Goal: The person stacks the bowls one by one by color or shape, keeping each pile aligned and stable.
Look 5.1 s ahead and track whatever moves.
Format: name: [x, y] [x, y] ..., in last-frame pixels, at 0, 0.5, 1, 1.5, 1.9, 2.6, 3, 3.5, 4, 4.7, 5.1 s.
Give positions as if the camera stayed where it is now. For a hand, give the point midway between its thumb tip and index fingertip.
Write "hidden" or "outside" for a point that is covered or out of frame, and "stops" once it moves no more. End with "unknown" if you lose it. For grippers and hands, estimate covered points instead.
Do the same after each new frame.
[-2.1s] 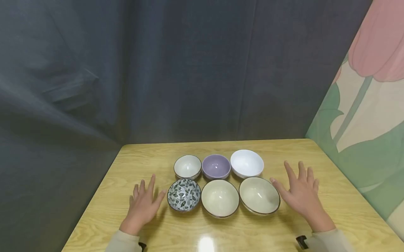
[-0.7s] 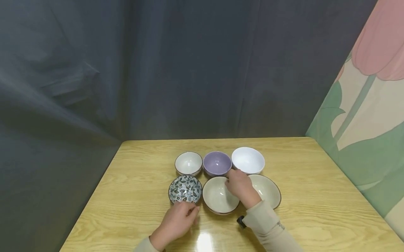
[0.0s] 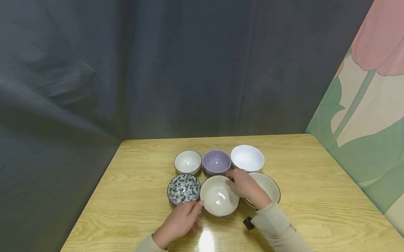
cream bowl with brown rim: [220, 195] [220, 193] [225, 191] [234, 190] [241, 191] [255, 189] [259, 188] [261, 189] [261, 187] [256, 191] [256, 191]
left hand: [208, 208] [204, 202] [209, 188] [218, 183] [222, 188] [227, 189] [230, 189] [239, 189] [242, 188] stops
right hand: [232, 183] [234, 180] [240, 178] [249, 177] [257, 178] [273, 178] [277, 178] [280, 181] [279, 181] [275, 183] [274, 183]

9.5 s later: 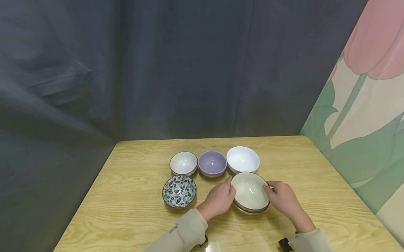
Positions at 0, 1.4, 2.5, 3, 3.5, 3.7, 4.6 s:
right hand: [268, 185] [268, 184] [267, 180] [267, 161] [261, 160] [261, 160] [267, 160]

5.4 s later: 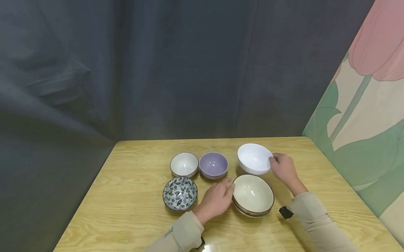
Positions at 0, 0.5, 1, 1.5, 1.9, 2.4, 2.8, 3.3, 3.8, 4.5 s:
plain white bowl: [255, 159] [259, 158] [261, 161] [262, 166] [263, 170] [261, 178] [259, 182] [256, 185] [254, 186] [254, 188]
right hand: [275, 160] [279, 156] [282, 158] [283, 161] [285, 165] [281, 172] [278, 176] [275, 178] [274, 179] [273, 181]

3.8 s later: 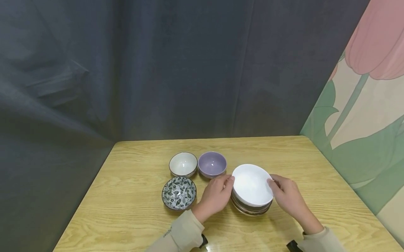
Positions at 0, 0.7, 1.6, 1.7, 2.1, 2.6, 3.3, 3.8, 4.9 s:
left hand: [237, 175] [236, 177] [237, 179] [237, 180] [238, 183] [238, 180] [237, 177] [237, 184] [237, 177]

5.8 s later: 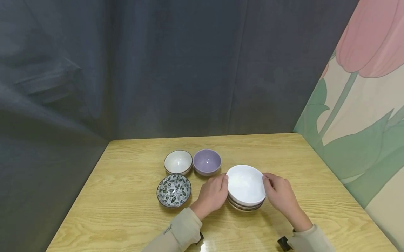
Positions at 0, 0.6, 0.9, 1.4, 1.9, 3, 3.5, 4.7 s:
right hand: [267, 175] [266, 176] [266, 177] [267, 177] [267, 176] [267, 176] [268, 175] [240, 189]

